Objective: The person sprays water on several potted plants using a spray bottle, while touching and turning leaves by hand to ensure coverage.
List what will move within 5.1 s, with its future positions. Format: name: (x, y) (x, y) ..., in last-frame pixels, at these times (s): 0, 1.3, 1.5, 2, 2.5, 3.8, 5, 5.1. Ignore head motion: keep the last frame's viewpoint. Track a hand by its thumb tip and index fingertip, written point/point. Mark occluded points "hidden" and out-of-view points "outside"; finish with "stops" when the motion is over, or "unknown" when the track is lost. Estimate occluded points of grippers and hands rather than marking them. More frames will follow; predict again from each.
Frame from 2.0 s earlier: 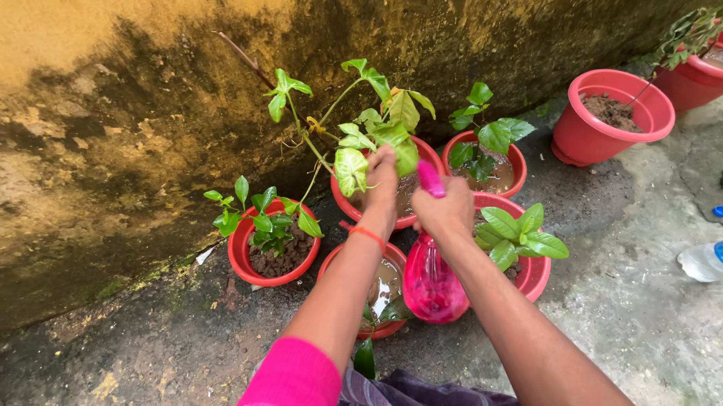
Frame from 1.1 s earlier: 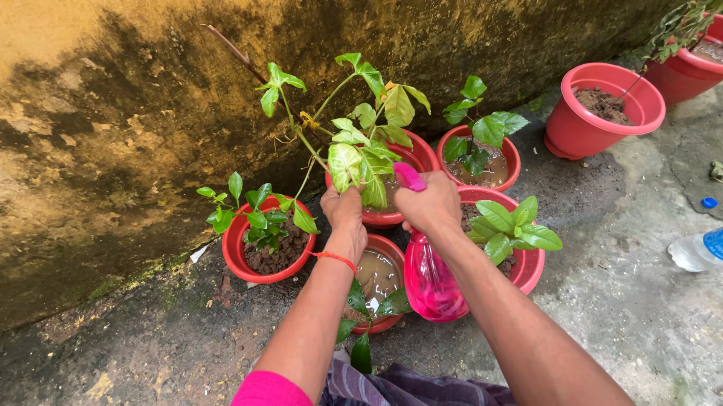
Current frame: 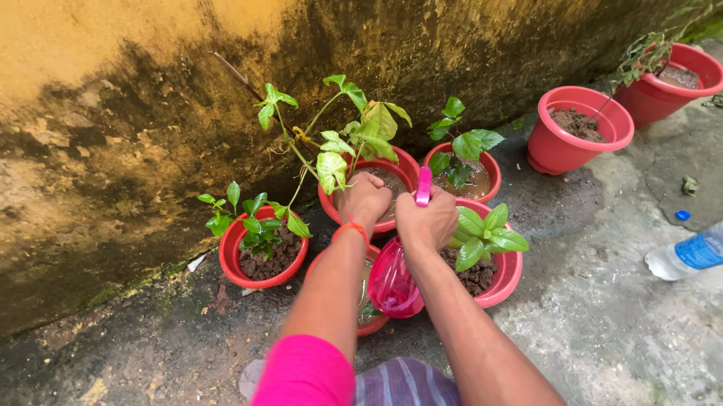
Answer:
pink spray bottle: (399, 271) (474, 373) (475, 373) (479, 367) (470, 364) (449, 355) (472, 358) (470, 361)
left hand: (382, 194)/(379, 187) (452, 240)/(457, 251) (444, 227)/(445, 239) (439, 209)/(434, 226) (439, 204)/(436, 223) (433, 200)/(444, 228) (434, 187)/(449, 222) (433, 185)/(449, 220)
right hand: (410, 199)/(414, 201) (472, 302)/(470, 306) (470, 302)/(467, 306) (480, 298)/(477, 301) (459, 299)/(457, 300) (446, 286)/(443, 290) (469, 283)/(464, 287) (468, 285)/(463, 288)

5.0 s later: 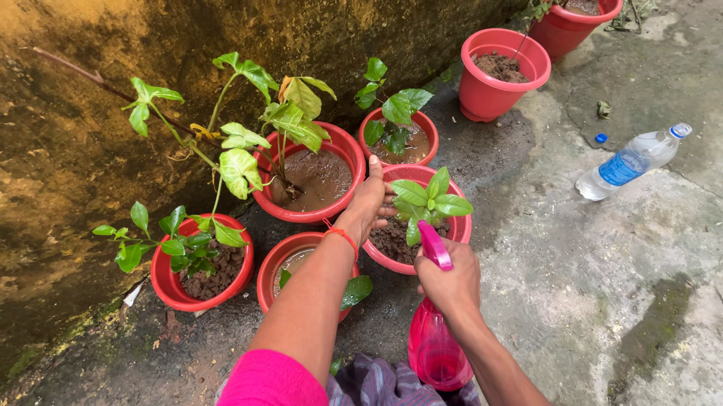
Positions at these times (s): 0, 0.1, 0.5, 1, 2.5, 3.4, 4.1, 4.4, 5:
pink spray bottle: (437, 330) (436, 334) (438, 326) (448, 326) (468, 329) (470, 329) (466, 339) (461, 345) (447, 341)
left hand: (374, 158)/(398, 193) (372, 157)/(397, 191) (361, 150)/(397, 181) (376, 144)/(405, 175) (432, 144)/(434, 173) (432, 150)/(435, 175) (388, 155)/(404, 181) stops
right hand: (423, 254)/(419, 259) (422, 256)/(418, 261) (426, 251)/(424, 250) (439, 249)/(435, 252) (459, 255)/(455, 255) (458, 255)/(456, 254) (450, 268)/(447, 267) (440, 274)/(439, 276) (429, 263)/(426, 268)

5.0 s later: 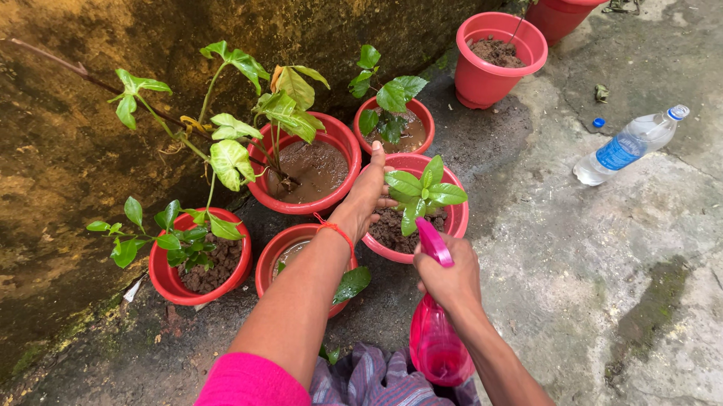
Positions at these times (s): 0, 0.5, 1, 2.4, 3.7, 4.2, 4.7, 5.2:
pink spray bottle: (439, 329) (439, 331) (455, 333) (441, 337) (458, 317) (461, 317) (459, 314) (464, 304)
left hand: (376, 145)/(395, 170) (375, 144)/(391, 169) (376, 210)/(377, 217) (355, 167)/(376, 189) (426, 158)/(417, 157) (434, 169)/(426, 169) (431, 157)/(423, 155) (425, 150)/(422, 162)
right hand: (421, 252)/(418, 258) (425, 255)/(423, 260) (441, 262)/(439, 264) (428, 268)/(425, 268) (451, 242)/(448, 243) (450, 244)/(447, 245) (453, 243)/(449, 244) (447, 226)/(443, 234)

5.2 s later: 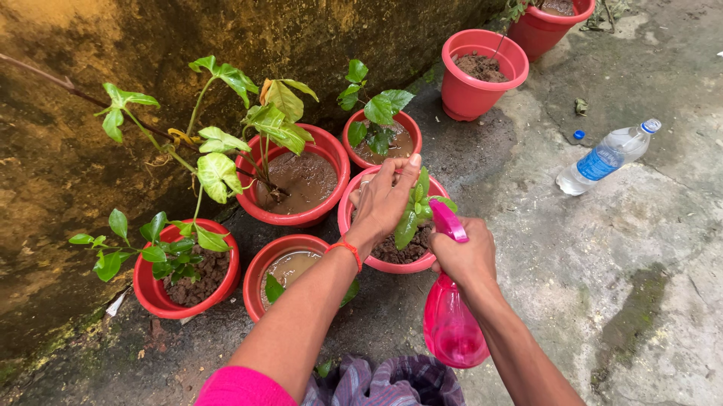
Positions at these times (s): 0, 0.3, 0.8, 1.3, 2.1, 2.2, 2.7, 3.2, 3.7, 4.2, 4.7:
pink spray bottle: (454, 309) (444, 318) (430, 317) (444, 338) (439, 340) (437, 338) (443, 322) (437, 316) (419, 324) (409, 326) (383, 333)
left hand: (415, 159)/(412, 170) (382, 151)/(377, 160) (359, 154)/(379, 180) (350, 174)/(343, 208) (363, 183)/(375, 206) (364, 182)/(377, 201) (368, 183)/(377, 195) (366, 180)/(376, 192) (365, 178)/(375, 194) (354, 175)/(375, 192) (311, 193)/(313, 200)
right hand: (437, 232)/(433, 241) (428, 245)/(425, 247) (411, 245)/(408, 252) (427, 264)/(425, 269) (423, 266)/(422, 276) (422, 268)/(419, 275) (430, 250)/(428, 262) (427, 246)/(423, 254) (403, 251)/(400, 260) (390, 256)/(389, 258) (357, 270)/(355, 263)

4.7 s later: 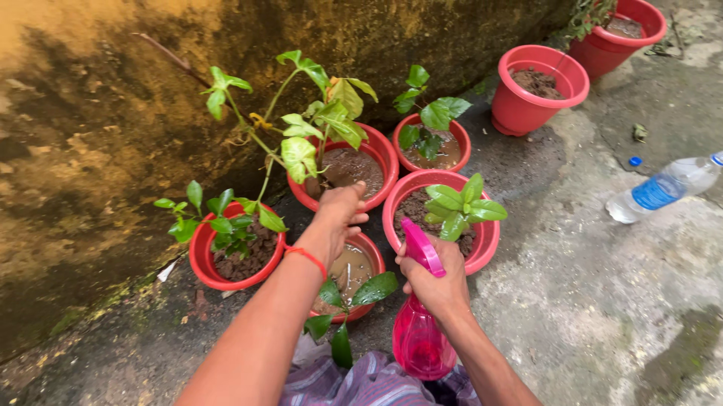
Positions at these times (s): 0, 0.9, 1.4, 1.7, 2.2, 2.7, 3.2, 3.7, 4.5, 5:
pink spray bottle: (423, 324) (361, 304) (364, 283) (376, 272) (362, 261) (290, 249) (282, 239) (308, 233) (355, 214) (371, 220)
left hand: (361, 186)/(362, 193) (268, 149)/(300, 165) (259, 118)/(298, 132) (265, 117)/(306, 142) (246, 121)/(286, 139) (163, 115)/(184, 103) (162, 105)/(200, 102) (178, 108)/(214, 100) (302, 84)/(297, 82) (305, 68)/(318, 84)
right hand: (403, 261)/(402, 255) (330, 231)/(329, 237) (338, 209)/(338, 209) (344, 198)/(343, 197) (325, 187)/(324, 190) (249, 156)/(247, 158) (253, 142)/(256, 148) (266, 145)/(266, 154) (346, 119)/(341, 134) (362, 125)/(356, 136)

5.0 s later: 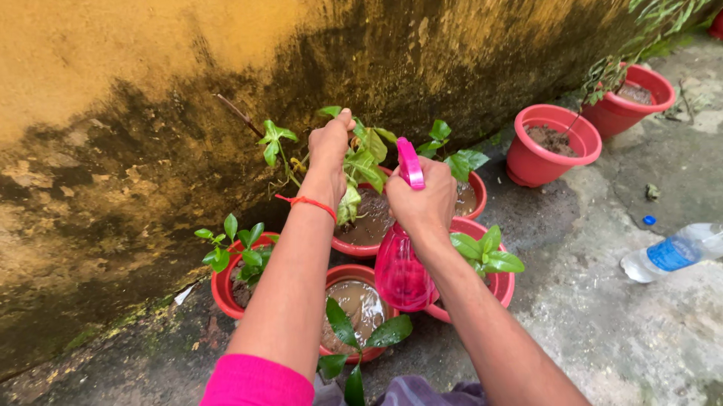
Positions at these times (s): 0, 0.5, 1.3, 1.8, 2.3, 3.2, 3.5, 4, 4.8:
pink spray bottle: (406, 257) (411, 268) (411, 264) (408, 262) (401, 268) (408, 266) (408, 263) (410, 278) (433, 308)
left hand: (345, 113)/(355, 127) (334, 139)/(351, 148) (336, 149)/(345, 155) (335, 149)/(344, 154) (341, 148)/(350, 156) (315, 140)/(321, 140) (280, 209)/(280, 215) (300, 226)/(283, 215) (294, 188)/(307, 210)
right hand: (401, 170)/(394, 179) (381, 188)/(378, 192) (388, 188)/(381, 194) (381, 186)/(375, 191) (373, 187)/(368, 193) (384, 187)/(378, 194) (389, 187)/(381, 191) (376, 191)/(372, 198) (374, 246)/(382, 234)

